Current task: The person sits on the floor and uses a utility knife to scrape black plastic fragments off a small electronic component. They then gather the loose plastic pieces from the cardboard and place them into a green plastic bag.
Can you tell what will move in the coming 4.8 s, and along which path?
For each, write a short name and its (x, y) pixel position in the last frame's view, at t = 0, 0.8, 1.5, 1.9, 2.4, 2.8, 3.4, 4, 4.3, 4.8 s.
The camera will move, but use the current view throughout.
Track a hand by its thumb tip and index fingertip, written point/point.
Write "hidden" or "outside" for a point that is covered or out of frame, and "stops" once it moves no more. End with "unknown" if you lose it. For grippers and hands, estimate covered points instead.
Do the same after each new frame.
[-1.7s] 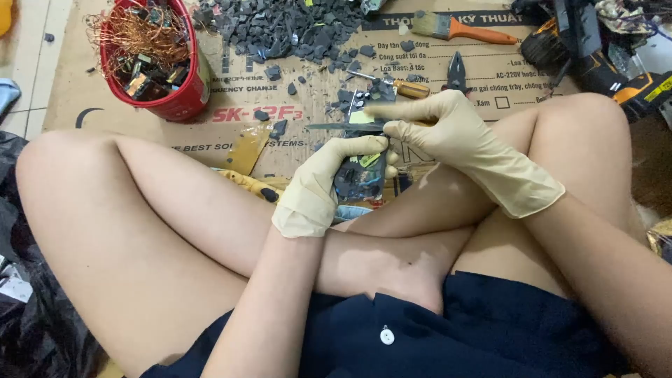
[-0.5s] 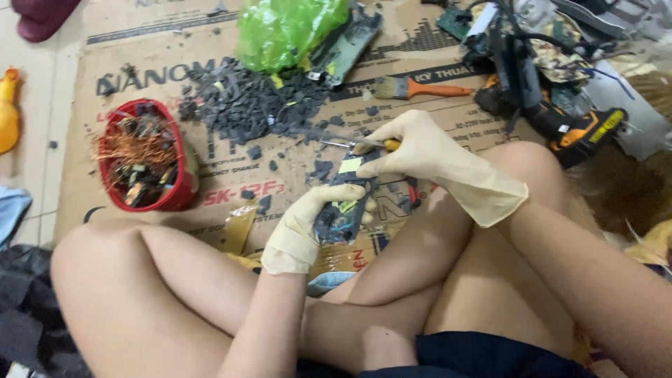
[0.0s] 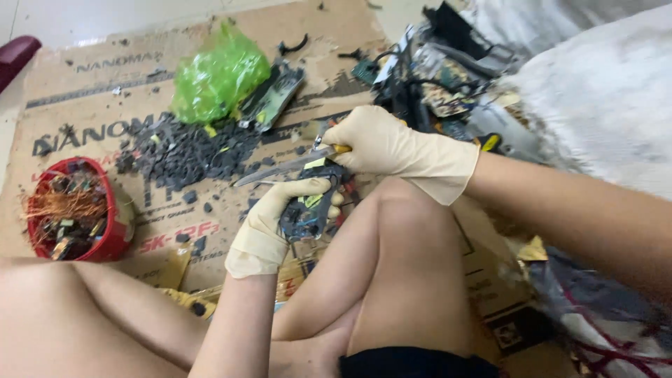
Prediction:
yellow-handled knife: (313, 158) (463, 53) (475, 36) (507, 17) (488, 42) (489, 55) (460, 78) (497, 72) (495, 70) (451, 91)
black circuit board with yellow labels: (311, 196) (354, 123) (357, 122) (361, 125) (367, 124) (368, 132) (360, 132) (354, 136) (356, 138) (329, 148)
left hand: (320, 187)/(322, 184) (357, 105)/(359, 98) (360, 112)/(361, 103) (365, 113)/(367, 108) (372, 114)/(371, 110) (373, 118)/(375, 114) (363, 117)/(359, 118) (357, 125)/(360, 120) (358, 128)/(359, 123) (330, 135)/(324, 137)
right hand: (338, 159)/(329, 149) (481, 61)/(479, 60) (490, 44)/(487, 39) (521, 28)/(513, 24) (502, 53)/(498, 46) (507, 64)/(497, 57) (475, 92)/(463, 81) (515, 81)/(503, 70) (515, 78)/(501, 71) (469, 104)/(455, 91)

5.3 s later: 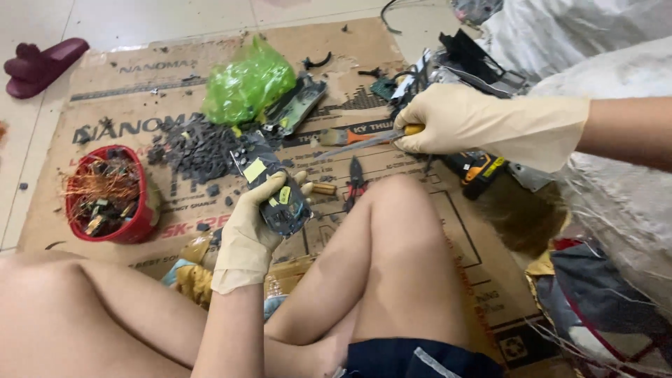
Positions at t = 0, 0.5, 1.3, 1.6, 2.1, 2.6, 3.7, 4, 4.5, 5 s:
yellow-handled knife: (388, 135) (346, 148) (319, 141) stops
black circuit board with yellow labels: (269, 184) (243, 211) (259, 219) (255, 222) (235, 204) (212, 187) (164, 208) (165, 208) (169, 201) (178, 203)
amber-handled screwdriver: (312, 187) (312, 187) (306, 163) (306, 169) (292, 173) (247, 233) stops
orange-handled paintbrush: (355, 136) (355, 136) (355, 136) (355, 136) (355, 136) (361, 135) (264, 206) (219, 147) (297, 193) (303, 194)
left hand: (280, 177)/(279, 175) (247, 197)/(248, 196) (245, 234)/(246, 232) (249, 223)/(246, 224) (248, 202)/(253, 197) (222, 186)/(227, 178) (182, 199)/(180, 199) (183, 198)/(182, 198) (184, 185)/(183, 185) (191, 194)/(190, 194)
right hand: (406, 148)/(401, 135) (367, 161)/(357, 145) (319, 140)/(322, 131) (311, 167)/(314, 160) (294, 175)/(297, 176) (376, 139)/(380, 130) (261, 163)/(271, 184) (242, 117)/(246, 136) (298, 155)/(305, 165) (298, 163)/(304, 169)

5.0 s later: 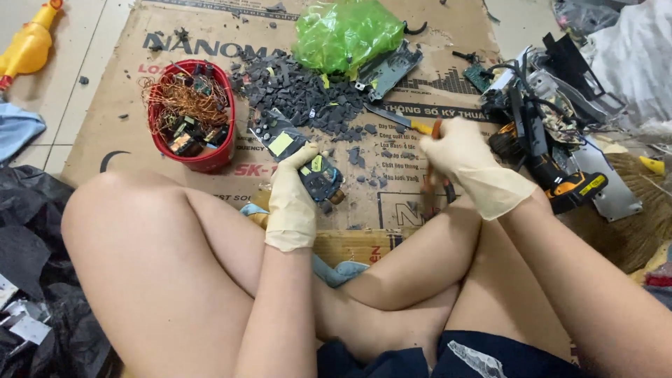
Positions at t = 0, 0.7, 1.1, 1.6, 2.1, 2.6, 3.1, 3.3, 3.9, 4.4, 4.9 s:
black circuit board with yellow labels: (297, 155) (293, 156) (295, 153) (302, 157) (260, 157) (271, 159) (277, 154) (274, 148) (265, 150) (261, 155) (263, 164)
orange-handled paintbrush: (430, 173) (419, 132) (405, 128) (386, 96) (402, 183) (400, 184) (375, 181) (362, 127) (349, 115) (326, 75) (314, 88)
left hand: (315, 150)/(307, 149) (308, 150)/(301, 149) (316, 152)/(307, 150) (321, 155)/(310, 155) (279, 150)/(274, 148) (294, 151)/(281, 152) (303, 149)/(287, 150) (302, 144)/(285, 145) (292, 145)/(279, 144) (279, 149)/(271, 147) (288, 150)/(271, 157)
right hand: (427, 141)/(427, 148) (436, 122)/(424, 127) (422, 114)/(418, 118) (408, 86)/(406, 84) (412, 169)/(397, 181) (404, 162)/(399, 168) (386, 159)/(376, 160) (381, 118)/(371, 119) (364, 105)/(356, 108) (339, 77)/(334, 69) (333, 78)/(324, 81)

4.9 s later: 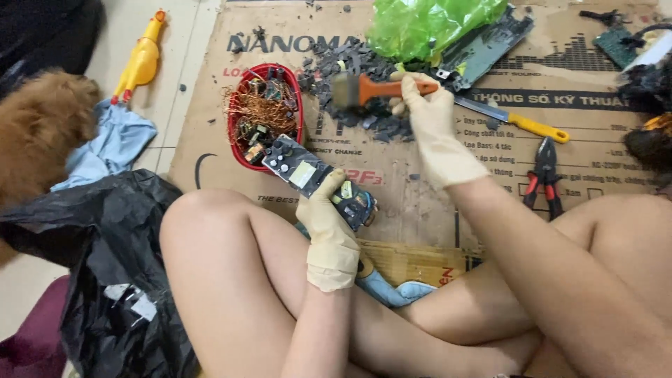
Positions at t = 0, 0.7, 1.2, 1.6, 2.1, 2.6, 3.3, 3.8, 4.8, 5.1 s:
black circuit board with yellow labels: (319, 183) (323, 180) (334, 182) (339, 184) (346, 186) (352, 184) (409, 197) (417, 195) (437, 216) (436, 221)
amber-handled screwdriver: hidden hidden hidden hidden hidden hidden hidden hidden (481, 193) (449, 195)
orange-handled paintbrush: (380, 89) (510, 150) (434, 100) (436, 95) (403, 124) (374, 141) (494, 161) stops
left hand: (345, 168)/(328, 174) (340, 169)/(323, 177) (348, 173)/(335, 179) (354, 173)/(340, 180) (358, 175)/(345, 182) (366, 179)/(353, 182) (424, 194)/(413, 187) (450, 205)/(437, 201) (484, 224)/(453, 222) (461, 212)/(417, 217)
right hand: (402, 78)/(392, 82) (503, 121)/(504, 136) (454, 71)/(446, 84) (458, 70)/(450, 80) (413, 90)/(407, 108) (375, 141)/(373, 137) (434, 214)/(435, 207) (431, 215)/(427, 208) (488, 199)/(483, 199) (495, 185)/(496, 174)

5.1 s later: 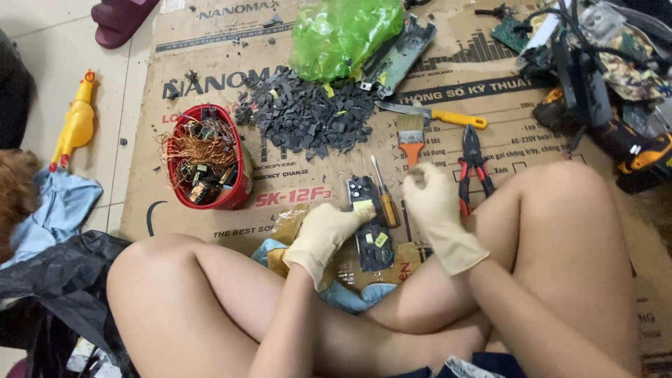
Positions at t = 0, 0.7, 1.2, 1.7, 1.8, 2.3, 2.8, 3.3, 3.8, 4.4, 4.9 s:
orange-handled paintbrush: (412, 149) (412, 149) (412, 149) (412, 149) (412, 149) (412, 149) (412, 149) (412, 149) (412, 149) (433, 125) (448, 109)
green plastic bag: (345, 35) (351, 65) (341, 110) (346, 108) (349, 108) (394, 142) (379, 155) (387, 116) (365, 95) (359, 99) (360, 86)
gray metal casing: (399, 57) (399, 57) (399, 57) (448, 49) (457, 57) (461, 41) stops
left hand: (373, 210)/(343, 223) (309, 134)/(300, 123) (348, 123)/(337, 124) (340, 135)/(347, 106) (347, 136)/(352, 111) (330, 115)/(321, 150) (314, 169)/(310, 122) (324, 135)/(319, 114) (379, 107)/(373, 87) (364, 160)/(358, 110) (354, 111)/(357, 108)
right hand: (406, 179)/(407, 169) (389, 84)/(380, 76) (416, 89)/(413, 96) (450, 71)/(444, 69) (473, 52)/(472, 58) (372, 89)/(357, 70) (374, 164)/(365, 169) (411, 122)/(404, 81) (447, 29)/(442, 27) (428, 136)/(442, 126) (466, 112)/(473, 108)

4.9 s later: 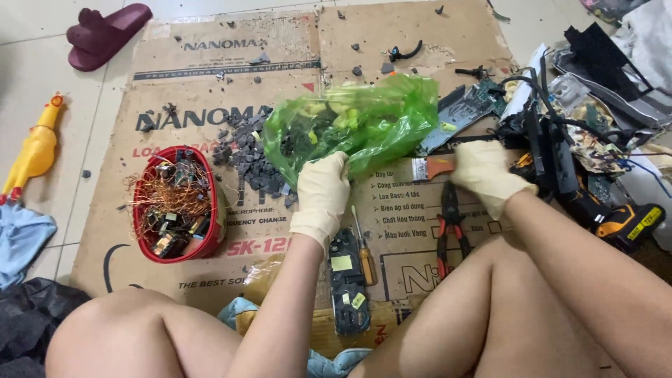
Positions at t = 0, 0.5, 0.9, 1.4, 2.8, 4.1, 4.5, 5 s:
green plastic bag: (352, 126) (361, 140) (368, 139) (401, 154) (417, 143) (413, 122) (428, 119) (432, 121)
gray metal casing: (459, 112) (459, 112) (490, 97) (494, 80) (494, 80) (494, 80) (494, 80) (522, 62)
left hand: (344, 167)/(348, 164) (358, 173)/(353, 174) (379, 178)/(375, 180) (427, 176)/(411, 197) (403, 186)/(396, 189) (425, 176)/(406, 168) (437, 182)/(424, 167) (436, 172)/(431, 171)
right hand: (459, 171)/(466, 167) (448, 134)/(451, 139) (507, 88)/(516, 98) (428, 182)/(404, 129) (392, 158)/(392, 152) (499, 179)/(498, 167) (494, 139)/(498, 144) (532, 89)/(526, 91)

